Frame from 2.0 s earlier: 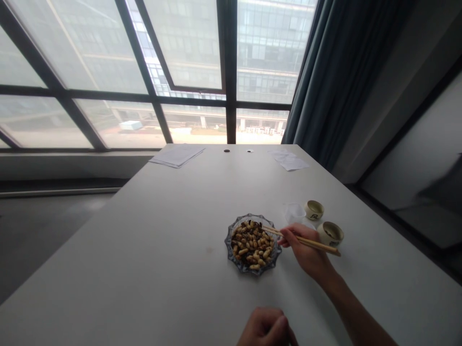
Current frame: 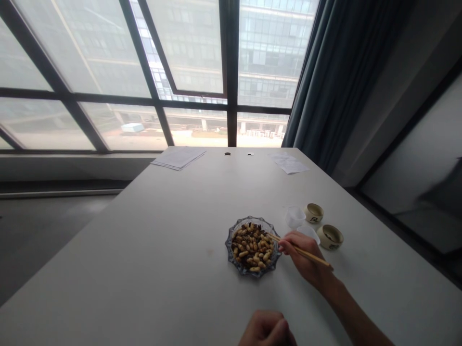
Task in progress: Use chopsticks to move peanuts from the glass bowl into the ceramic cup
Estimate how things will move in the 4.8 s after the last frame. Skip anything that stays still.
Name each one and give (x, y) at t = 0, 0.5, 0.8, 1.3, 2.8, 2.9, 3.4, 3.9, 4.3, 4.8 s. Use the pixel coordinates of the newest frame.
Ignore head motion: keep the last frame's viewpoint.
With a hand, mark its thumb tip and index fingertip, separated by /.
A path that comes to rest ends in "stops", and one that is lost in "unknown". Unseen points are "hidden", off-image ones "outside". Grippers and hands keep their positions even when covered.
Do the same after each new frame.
pair of wooden chopsticks: (300, 251) (359, 269) (414, 281) (402, 280) (349, 251) (377, 258) (421, 293) (331, 259) (296, 248) (294, 248)
right hand: (281, 240)/(281, 252) (332, 246)/(325, 250) (382, 249)/(376, 252) (366, 249)/(360, 251) (322, 233)/(317, 237) (349, 234)/(342, 238) (391, 260)/(384, 264) (307, 243)/(303, 252) (278, 235)/(276, 247) (277, 234)/(277, 248)

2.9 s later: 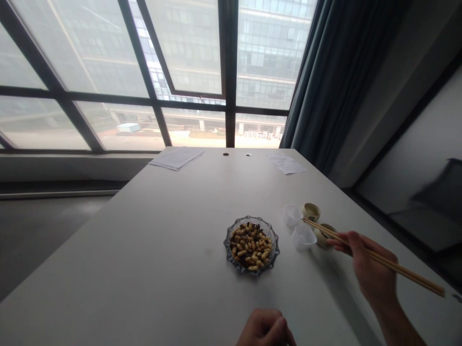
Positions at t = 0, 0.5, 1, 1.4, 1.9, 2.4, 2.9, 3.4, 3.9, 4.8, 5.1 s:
pair of wooden chopsticks: (371, 255) (413, 287) (327, 256) (294, 246) (291, 246) (357, 261) (401, 281) (410, 282) (296, 237) (289, 236) (291, 236)
right hand: (344, 232)/(338, 235) (385, 256)/(378, 261) (304, 241)/(301, 249) (276, 233)/(274, 245) (275, 233)/(275, 246) (333, 234)/(324, 240) (382, 252)/(371, 258) (381, 249)/(371, 254) (275, 229)/(277, 242) (271, 233)/(275, 246) (271, 229)/(280, 247)

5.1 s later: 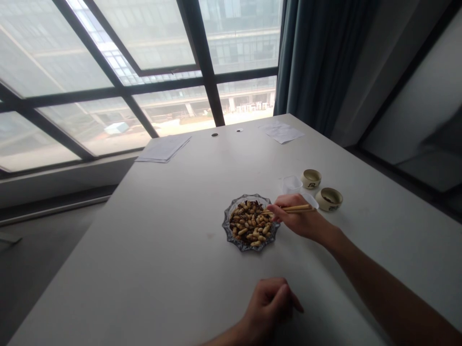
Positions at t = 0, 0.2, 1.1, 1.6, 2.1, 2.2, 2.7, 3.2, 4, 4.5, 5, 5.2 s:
pair of wooden chopsticks: (287, 210) (292, 207) (287, 210) (285, 209) (289, 207) (289, 207) (286, 210) (383, 173) (386, 171) (298, 204) (289, 210) (290, 209)
right hand: (266, 206)/(277, 221) (270, 201)/(278, 218) (264, 209)/(272, 220) (264, 205)/(277, 220) (269, 205)/(276, 217) (267, 207)/(273, 218) (265, 206)/(279, 220) (343, 169)/(347, 178) (350, 170)/(357, 174) (274, 203)/(282, 216) (268, 207)/(284, 221) (269, 204)/(285, 219)

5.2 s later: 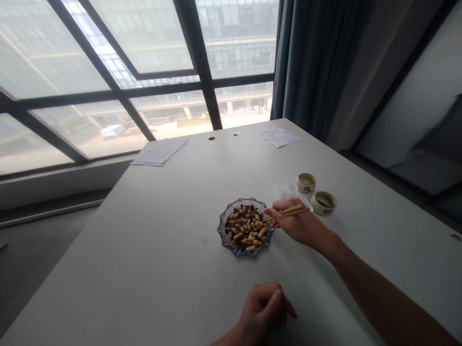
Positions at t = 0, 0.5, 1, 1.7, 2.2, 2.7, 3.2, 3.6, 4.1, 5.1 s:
pair of wooden chopsticks: (284, 213) (285, 217) (284, 223) (287, 218) (283, 217) (284, 216) (286, 213) (377, 178) (354, 177) (283, 212)
right hand: (263, 209)/(280, 224) (263, 216)/(277, 231) (262, 219)/(275, 231) (264, 214)/(280, 229) (262, 215)/(274, 229) (261, 215)/(276, 228) (267, 208)/(281, 224) (337, 176)/(341, 187) (325, 174)/(329, 185) (257, 212)/(266, 222)

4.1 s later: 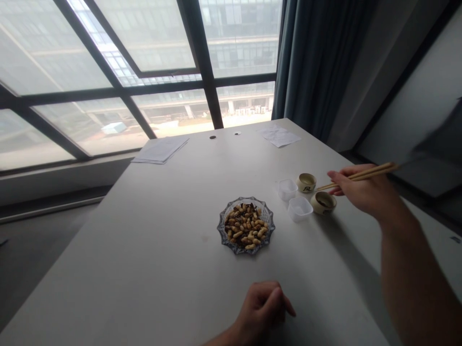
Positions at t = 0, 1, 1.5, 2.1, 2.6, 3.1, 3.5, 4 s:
pair of wooden chopsticks: (355, 178) (283, 211) (284, 209) (375, 174) (372, 176) (361, 178) (374, 177) (374, 177)
right hand: (326, 174)/(330, 185) (257, 210)/(266, 221) (263, 203)/(268, 216) (343, 171)/(349, 177) (341, 177)/(348, 178) (335, 180)/(342, 180) (343, 179)/(350, 180) (342, 177)/(350, 179)

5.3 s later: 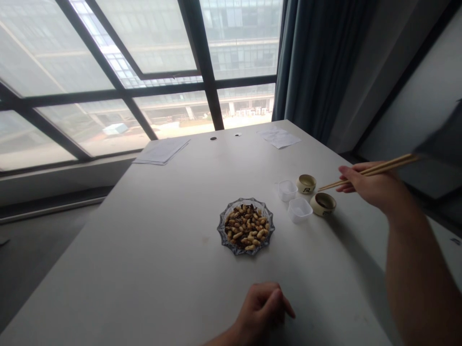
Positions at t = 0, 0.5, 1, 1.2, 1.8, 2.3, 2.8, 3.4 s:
pair of wooden chopsticks: (367, 173) (287, 209) (281, 215) (281, 215) (281, 213) (309, 203) (366, 179) (325, 191)
right hand: (337, 168)/(340, 176) (264, 211)/(270, 221) (257, 218)/(264, 225) (257, 218)/(264, 225) (258, 213)/(268, 226) (281, 200)/(287, 214) (338, 179)/(345, 185) (293, 186)/(295, 198)

